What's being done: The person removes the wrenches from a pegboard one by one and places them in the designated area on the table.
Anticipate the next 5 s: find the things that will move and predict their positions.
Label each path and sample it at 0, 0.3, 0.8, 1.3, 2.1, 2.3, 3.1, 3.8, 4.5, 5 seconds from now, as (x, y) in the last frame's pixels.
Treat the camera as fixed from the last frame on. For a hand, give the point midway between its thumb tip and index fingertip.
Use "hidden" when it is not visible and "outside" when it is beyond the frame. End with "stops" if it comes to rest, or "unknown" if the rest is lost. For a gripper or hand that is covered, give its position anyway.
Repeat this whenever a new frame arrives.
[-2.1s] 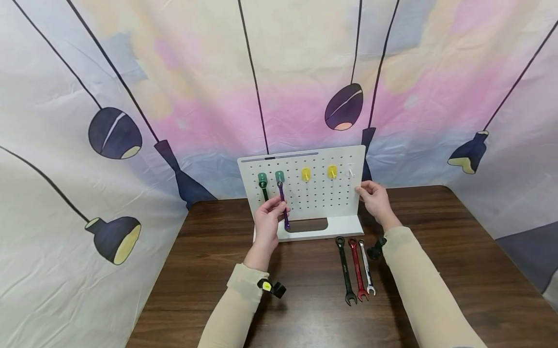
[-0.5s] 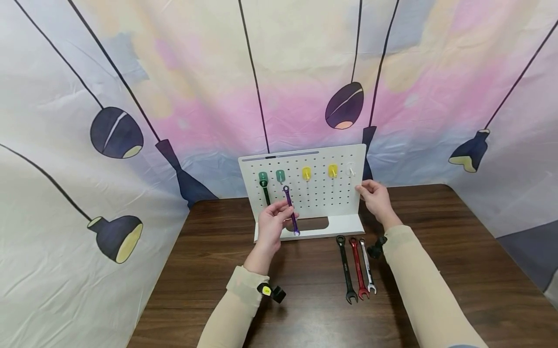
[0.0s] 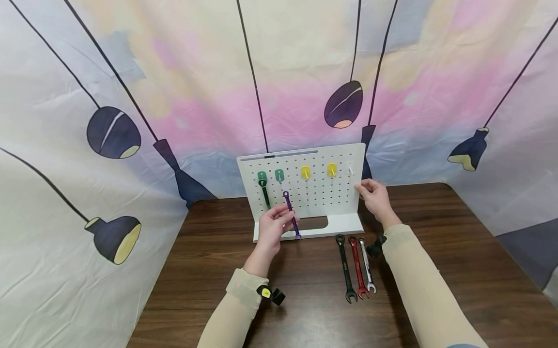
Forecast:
purple wrench: (292, 216) (296, 221) (306, 232) (323, 245) (338, 262) (338, 263) stops
left hand: (286, 210) (289, 218) (301, 228) (317, 240) (332, 255) (333, 257) stops

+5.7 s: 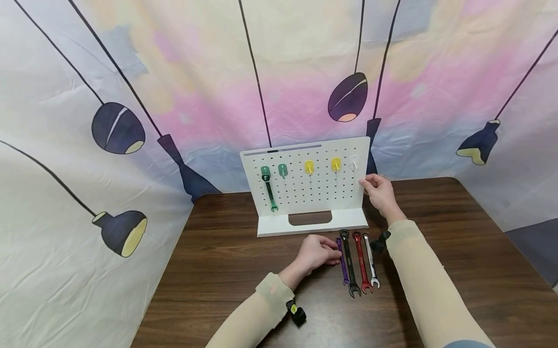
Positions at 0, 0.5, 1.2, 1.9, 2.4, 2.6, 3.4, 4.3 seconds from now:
left hand: (334, 253) (325, 243) (295, 224) (264, 205) (261, 195) (263, 193) (265, 197) (265, 201)

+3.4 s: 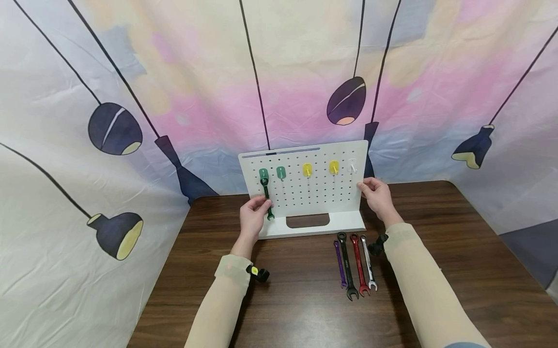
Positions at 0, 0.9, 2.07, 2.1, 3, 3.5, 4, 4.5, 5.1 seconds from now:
green wrench: (268, 199) (267, 204) (266, 204) (266, 204) (265, 205) (268, 207) (282, 221) (296, 234) (313, 250)
left hand: (263, 199) (263, 204) (261, 203) (260, 203) (260, 204) (263, 206) (279, 220) (291, 232) (309, 247)

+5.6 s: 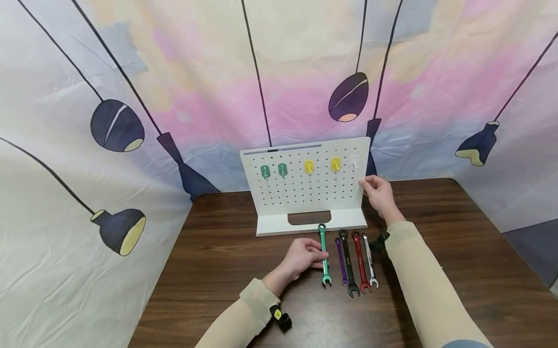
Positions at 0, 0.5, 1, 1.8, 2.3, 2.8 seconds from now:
left hand: (319, 254) (323, 259) (324, 261) (324, 262) (297, 236) (239, 217)
right hand: (354, 181) (354, 182) (354, 182) (354, 182) (361, 178) (374, 210)

